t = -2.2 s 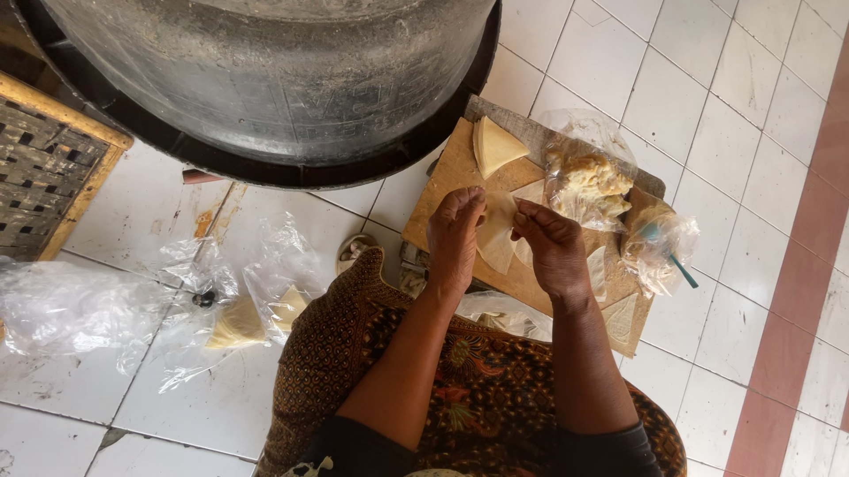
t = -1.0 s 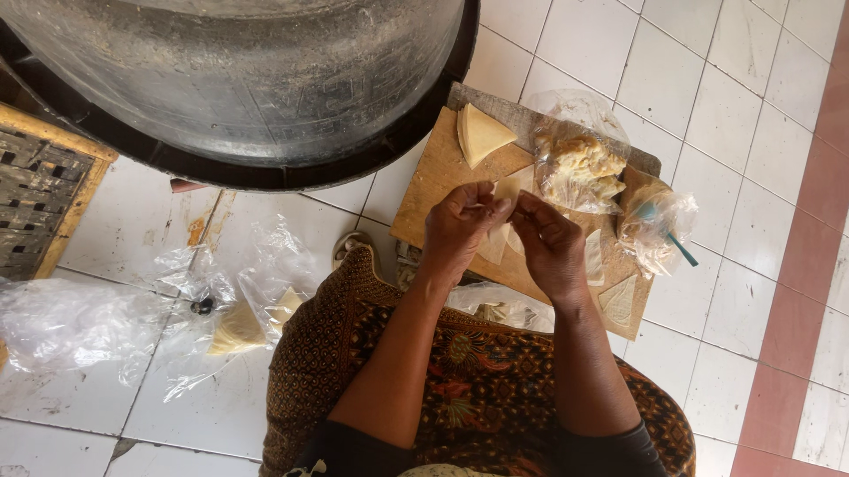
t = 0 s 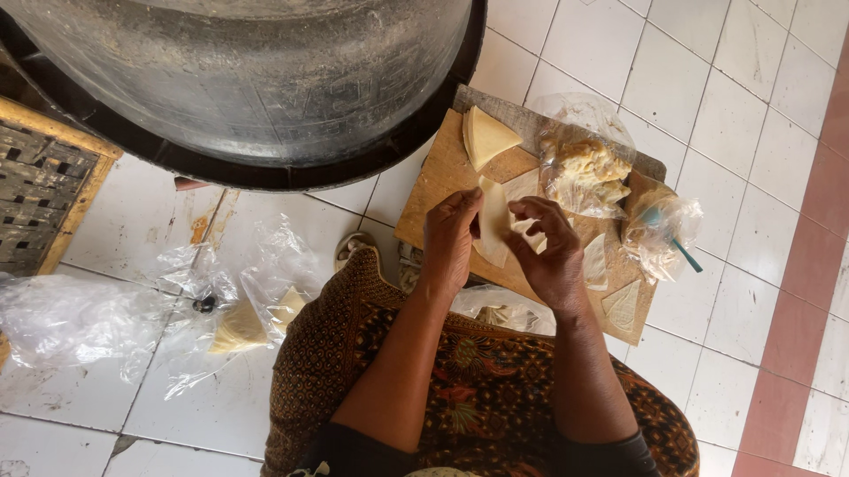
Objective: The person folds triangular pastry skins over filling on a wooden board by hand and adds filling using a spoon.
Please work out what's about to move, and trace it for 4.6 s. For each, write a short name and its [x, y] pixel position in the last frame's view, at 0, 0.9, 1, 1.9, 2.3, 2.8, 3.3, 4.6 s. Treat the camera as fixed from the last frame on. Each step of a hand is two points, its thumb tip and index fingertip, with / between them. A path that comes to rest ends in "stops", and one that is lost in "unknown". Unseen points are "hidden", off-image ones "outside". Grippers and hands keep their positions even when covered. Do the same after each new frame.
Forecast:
triangular pastry skin: [492, 219] [470, 201] [432, 187] [459, 193] [480, 212] [501, 222] [510, 215] [558, 266]
triangular pastry skin: hidden [519, 195] [530, 188] [551, 220] [562, 236] stops
triangular pastry skin: hidden hidden hidden hidden hidden hidden [609, 249] [586, 297]
left hand: [481, 190]/[490, 203] [455, 185]/[459, 187] [417, 180]/[429, 180] [451, 177]/[458, 179] [468, 183]/[481, 196] [501, 208]/[497, 207] [502, 198]/[504, 201] [561, 253]/[559, 261]
right hand: [503, 232]/[511, 211] [552, 201]/[540, 199] [554, 186]/[545, 185] [497, 205]/[502, 190] [488, 212]/[492, 199] [519, 219]/[512, 213] [632, 248]/[616, 239] [563, 277]/[562, 271]

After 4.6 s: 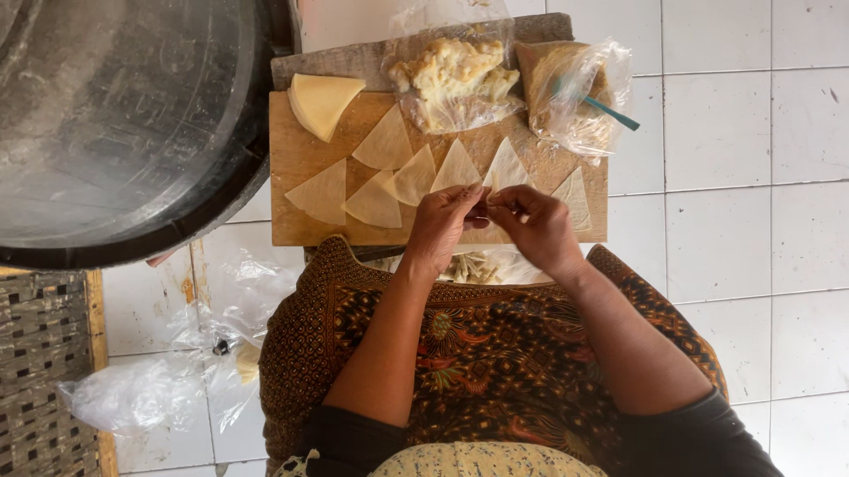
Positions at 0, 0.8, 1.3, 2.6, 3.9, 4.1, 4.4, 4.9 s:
triangular pastry skin: [486, 201] [500, 204] [507, 204] [472, 182] [503, 217] [508, 223] [501, 220] [508, 213]
triangular pastry skin: hidden hidden hidden [545, 190] [523, 232] stops
left hand: [477, 187]/[490, 194] [469, 186]/[475, 194] [485, 203]/[487, 204] [443, 195]/[443, 188] [485, 218]/[484, 219] [487, 216]/[486, 218] [486, 209]/[484, 212] [479, 199]/[489, 200]
right hand: [494, 211]/[494, 204] [522, 203]/[517, 197] [519, 201]/[513, 197] [571, 180]/[563, 180] [517, 216]/[517, 189] [512, 224]/[505, 199] [495, 232]/[504, 203] [529, 209]/[525, 197]

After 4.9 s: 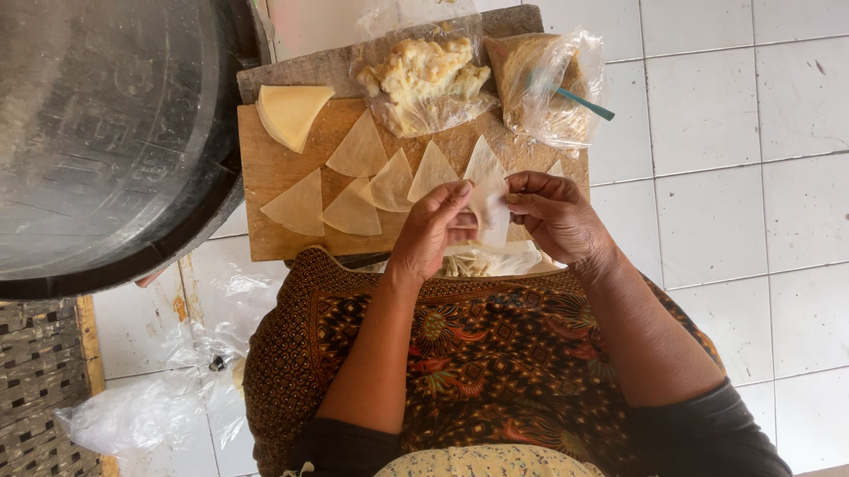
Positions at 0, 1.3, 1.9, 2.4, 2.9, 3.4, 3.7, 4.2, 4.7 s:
teal plastic spoon: [568, 94] [568, 94] [561, 96] [566, 91] [593, 95] [587, 88] [549, 100] [571, 90] [570, 99]
triangular pastry skin: [488, 205] [529, 172] [535, 177] stops
left hand: [462, 193]/[474, 192] [451, 192]/[453, 196] [442, 189]/[445, 197] [424, 190]/[426, 196] [427, 192]/[429, 198] [430, 194]/[430, 199] stops
right hand: [514, 198]/[508, 185] [533, 195]/[523, 175] [576, 123]/[576, 112] [593, 101]/[591, 95] [606, 109]/[610, 96] [606, 97]/[607, 83] [571, 104]/[565, 100] [589, 94]/[583, 92] [593, 105]/[586, 98]

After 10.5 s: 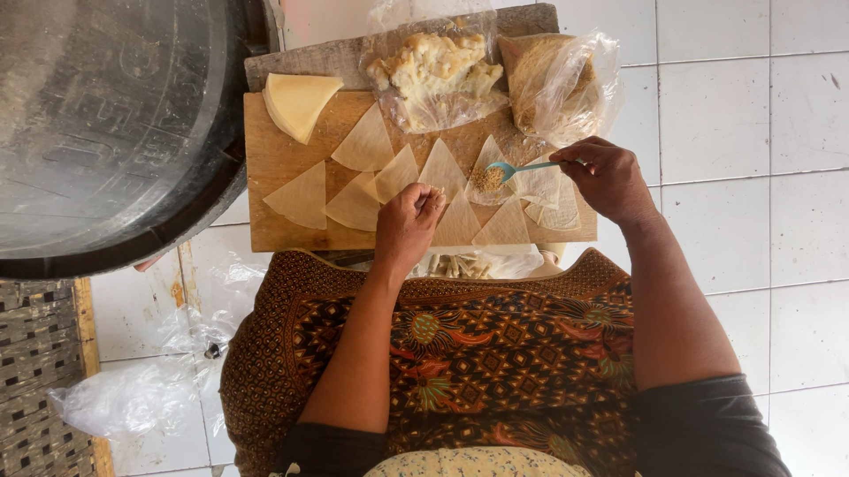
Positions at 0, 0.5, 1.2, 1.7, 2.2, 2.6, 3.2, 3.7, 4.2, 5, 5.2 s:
teal plastic spoon: [527, 167] [529, 168] [468, 178] [471, 178] [452, 171] [417, 189] [433, 178] [509, 156] [507, 171] [561, 160] [573, 166]
left hand: [442, 194]/[436, 197] [441, 195]/[435, 198] [415, 185]/[411, 187] [414, 187]/[410, 189] [370, 173]/[367, 173] [375, 174]/[372, 174] [383, 176]/[381, 175] [409, 179]/[404, 181] [413, 183]/[409, 185] stops
right hand: [561, 165]/[553, 157] [565, 167]/[560, 157] [501, 179]/[492, 174] [507, 182]/[496, 176] [491, 171]/[482, 170] [459, 209]/[439, 195] [470, 179]/[458, 180] [547, 157]/[541, 148] [544, 167]/[539, 160] [603, 158]/[599, 150] [613, 164]/[607, 155]

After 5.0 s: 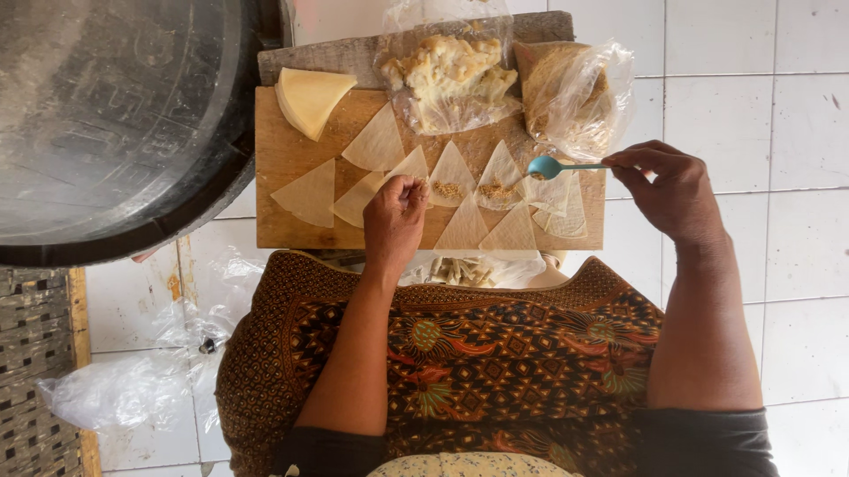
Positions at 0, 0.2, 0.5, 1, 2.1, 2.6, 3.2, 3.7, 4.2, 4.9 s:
teal plastic spoon: [570, 167] [583, 174] [572, 184] [649, 108] [599, 117] [618, 120] [599, 160] [609, 163] [577, 187] [571, 188]
right hand: [613, 166]/[609, 159] [622, 173]/[617, 164] [613, 174]/[607, 172] [701, 132]/[690, 134] [627, 126]/[623, 116] [650, 133]/[647, 125] [636, 174]/[631, 162] [650, 174]/[647, 162] [613, 187]/[606, 182] [611, 188]/[605, 185]

